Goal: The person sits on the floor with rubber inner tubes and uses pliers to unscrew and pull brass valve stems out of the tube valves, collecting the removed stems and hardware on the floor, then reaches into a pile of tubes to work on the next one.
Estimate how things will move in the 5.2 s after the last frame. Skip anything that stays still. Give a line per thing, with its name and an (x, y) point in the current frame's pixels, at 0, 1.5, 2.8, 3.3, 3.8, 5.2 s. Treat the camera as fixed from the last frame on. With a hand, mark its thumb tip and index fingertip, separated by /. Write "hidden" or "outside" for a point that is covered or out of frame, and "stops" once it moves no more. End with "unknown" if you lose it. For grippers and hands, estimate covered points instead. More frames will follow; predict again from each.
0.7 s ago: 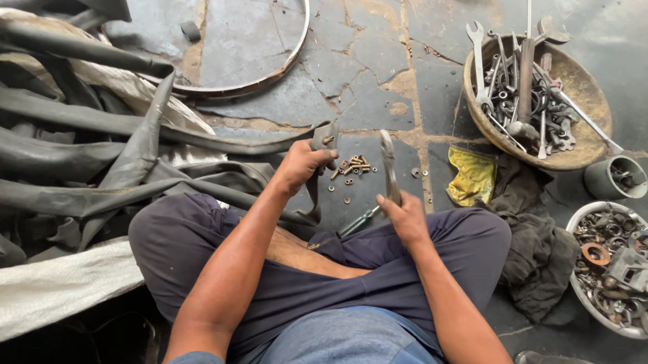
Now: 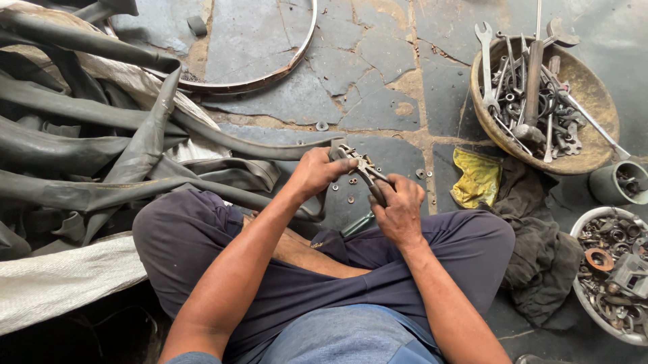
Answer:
metal pliers: (369, 175) (356, 201) (367, 188) (362, 184) (361, 183) (358, 174)
black rubber inner tube: (326, 153) (287, 121) (275, 136) (272, 57) hidden hidden
left hand: (354, 164)/(347, 170) (283, 117)/(292, 121) (251, 123)/(246, 119) (269, 16)/(260, 15) unknown
right hand: (371, 201)/(375, 180) (358, 208)/(347, 215) (364, 196)/(353, 198) (359, 193)/(349, 196) (359, 190)/(349, 194) (355, 187)/(344, 189)

